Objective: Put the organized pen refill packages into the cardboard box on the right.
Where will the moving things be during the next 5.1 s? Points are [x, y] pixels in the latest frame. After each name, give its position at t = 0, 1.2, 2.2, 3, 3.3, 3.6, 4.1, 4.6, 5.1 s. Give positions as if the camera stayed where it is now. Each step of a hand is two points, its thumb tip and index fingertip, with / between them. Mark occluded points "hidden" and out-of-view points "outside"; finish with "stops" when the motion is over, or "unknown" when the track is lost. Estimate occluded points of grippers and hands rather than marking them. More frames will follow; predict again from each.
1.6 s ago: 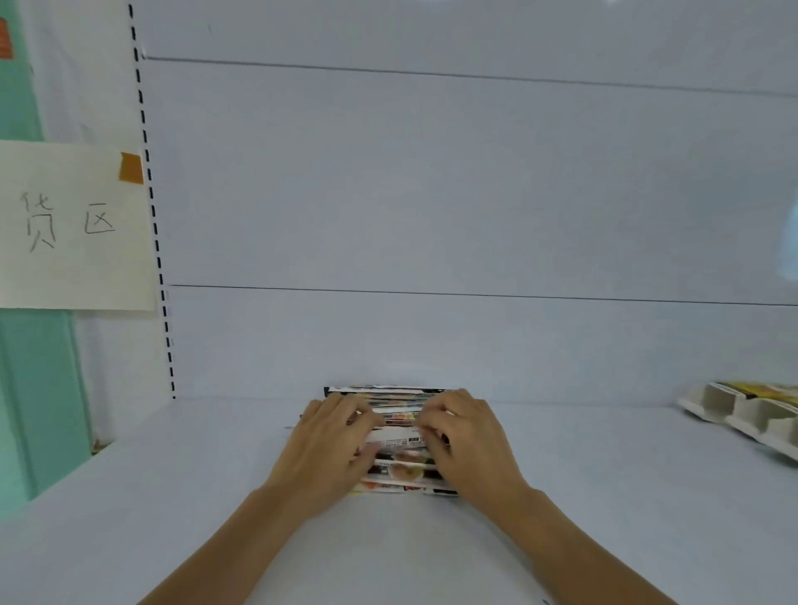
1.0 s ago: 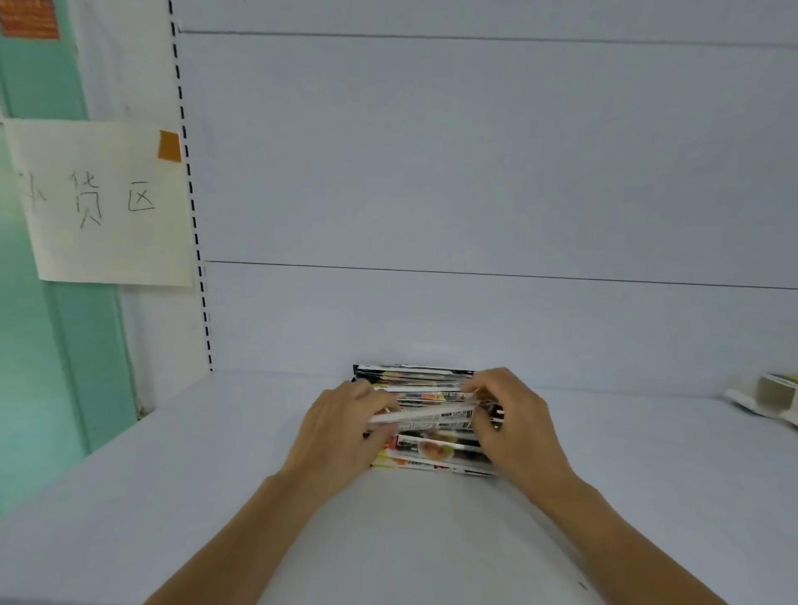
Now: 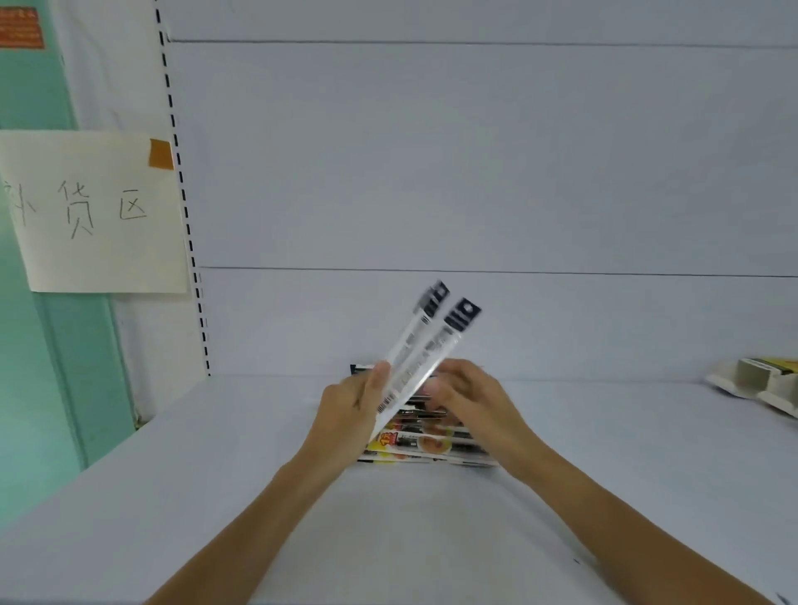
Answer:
yellow and white cardboard box: outside outside [796, 416] outside outside outside outside outside outside
bunch of pen refill packages: [411, 358] outside outside outside outside outside outside hidden hidden
left hand: [389, 360]/[402, 388] outside/[792, 412] outside/[791, 426] outside outside outside outside outside outside
right hand: [419, 382]/[422, 367] outside outside outside outside outside outside outside outside

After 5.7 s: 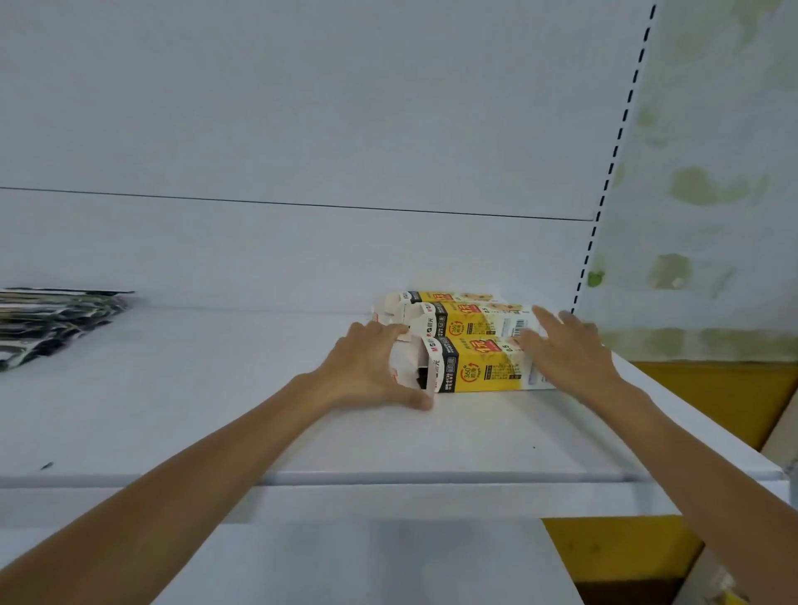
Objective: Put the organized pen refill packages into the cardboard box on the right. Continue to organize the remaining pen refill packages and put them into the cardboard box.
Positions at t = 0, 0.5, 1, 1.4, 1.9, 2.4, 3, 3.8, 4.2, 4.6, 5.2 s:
yellow and white cardboard box: [484, 363] [468, 357] stops
bunch of pen refill packages: hidden hidden hidden hidden outside outside outside outside outside outside [267, 331]
left hand: [437, 407]/[412, 328] [109, 349]/[104, 310] outside outside outside outside outside outside outside outside [272, 329]/[270, 313]
right hand: [517, 322]/[524, 312] [233, 219]/[232, 149] outside outside outside outside outside outside outside [0, 307]/[18, 314] [299, 279]/[308, 280]

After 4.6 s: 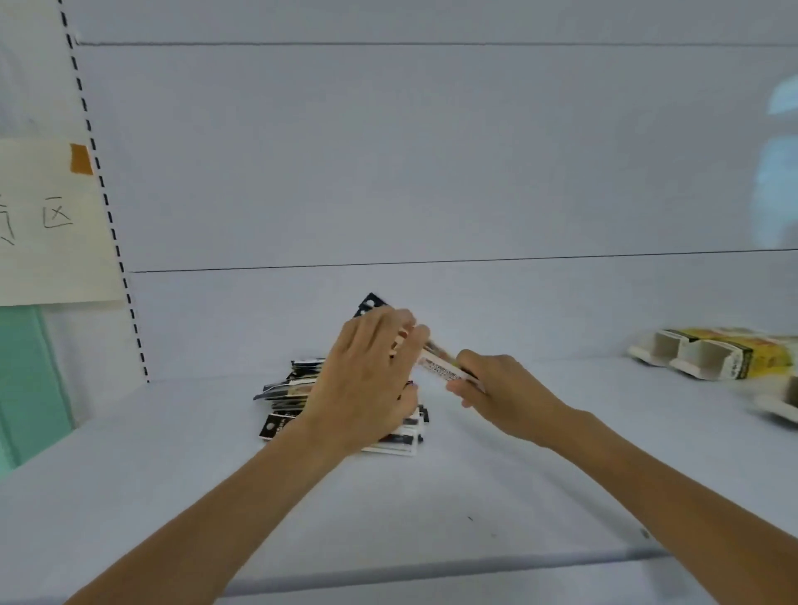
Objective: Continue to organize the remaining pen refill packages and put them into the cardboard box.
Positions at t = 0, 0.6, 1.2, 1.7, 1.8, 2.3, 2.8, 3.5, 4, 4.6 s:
yellow and white cardboard box: [786, 399] [786, 399] [748, 402] [755, 399] [757, 400] [778, 398] outside outside outside hidden
bunch of pen refill packages: [424, 349] [700, 382] [738, 409] outside [792, 416] [796, 415] hidden hidden hidden hidden
left hand: [411, 381]/[414, 335] [710, 380]/[692, 364] [784, 391]/[743, 392] outside [776, 358]/outside [765, 417]/[777, 408] outside outside [790, 399]/[771, 371] [443, 463]/[433, 410]
right hand: [446, 378]/[463, 383] [788, 331]/[744, 330] outside outside outside outside outside outside outside [572, 297]/[555, 227]

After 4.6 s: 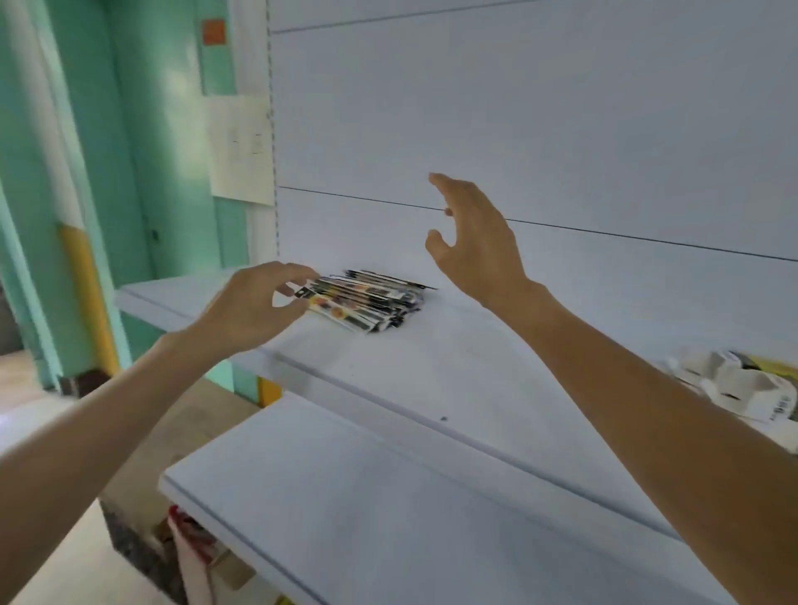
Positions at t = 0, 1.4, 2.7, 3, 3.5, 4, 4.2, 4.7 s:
bunch of pen refill packages: hidden [343, 285] [342, 263] [369, 233] [356, 250] [341, 257] [344, 284] [382, 289]
left hand: [305, 304]/[319, 278] [319, 281]/[326, 281] [308, 264]/[313, 253] [290, 233]/[290, 238] [320, 313]/[317, 305] [327, 280]/[344, 249] [333, 279]/[347, 270] [382, 286]/[379, 279]
right hand: [434, 228]/[433, 170] [361, 295]/[362, 294] [361, 266]/[377, 281] [396, 258]/[405, 274] [356, 265]/[368, 273] [335, 276]/[347, 283] [315, 306]/[341, 297] [402, 255]/[409, 281]

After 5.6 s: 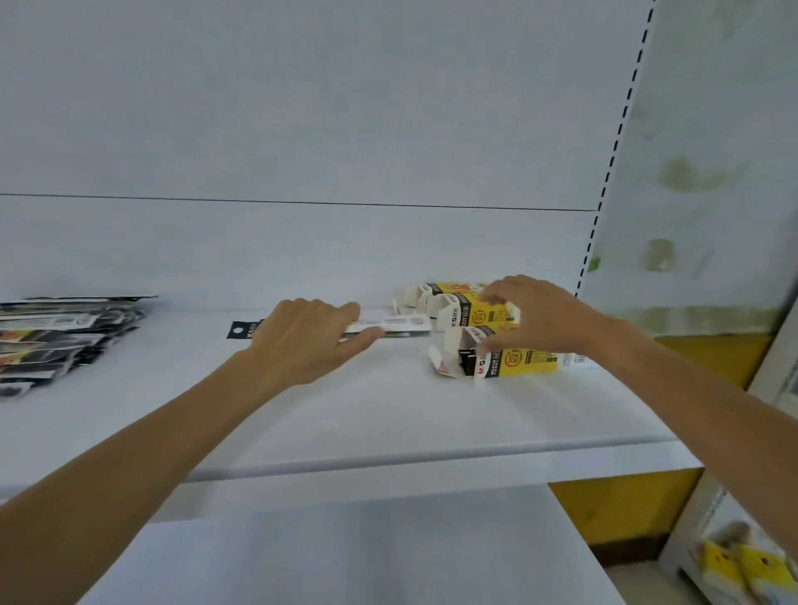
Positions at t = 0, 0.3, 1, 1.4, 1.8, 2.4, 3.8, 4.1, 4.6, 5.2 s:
yellow and white cardboard box: [521, 354] [514, 342] [464, 330] [478, 342] [476, 345] [484, 343] hidden hidden hidden hidden
bunch of pen refill packages: [343, 328] [369, 313] [392, 326] [394, 358] hidden hidden hidden hidden hidden hidden
left hand: [387, 330]/[346, 323] [404, 317]/[375, 312] [400, 324]/[400, 305] [370, 341]/[362, 344] [437, 353]/[433, 319] [424, 361]/[439, 347] outside outside outside outside
right hand: [472, 350]/[473, 298] [508, 368]/[508, 323] [448, 360]/[454, 319] [468, 366]/[462, 323] [467, 362]/[463, 315] [462, 340]/[466, 315] outside outside [53, 315]/[55, 293] outside

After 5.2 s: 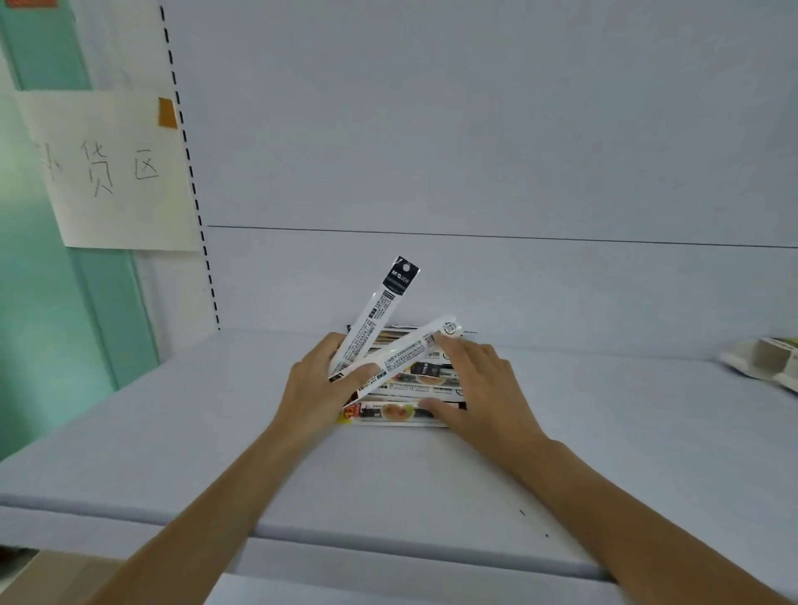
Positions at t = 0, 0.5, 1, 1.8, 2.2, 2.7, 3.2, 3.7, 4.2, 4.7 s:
bunch of pen refill packages: [380, 342] [392, 359] [388, 350] [367, 364] [377, 376] [357, 386] [415, 406] [583, 394] outside hidden
left hand: [374, 362]/[368, 347] [386, 362]/[396, 365] [331, 336]/[351, 350] [403, 364]/[405, 382] [398, 400]/[391, 348] [392, 379]/[382, 344] [455, 419]/[432, 412] [613, 388]/[564, 405] outside outside
right hand: [421, 395]/[430, 330] [438, 382]/[437, 379] [450, 381]/[459, 383] [433, 376]/[421, 361] [429, 385]/[423, 378] [382, 370]/[392, 383] [473, 377]/[486, 402] [741, 367]/[733, 338] outside outside

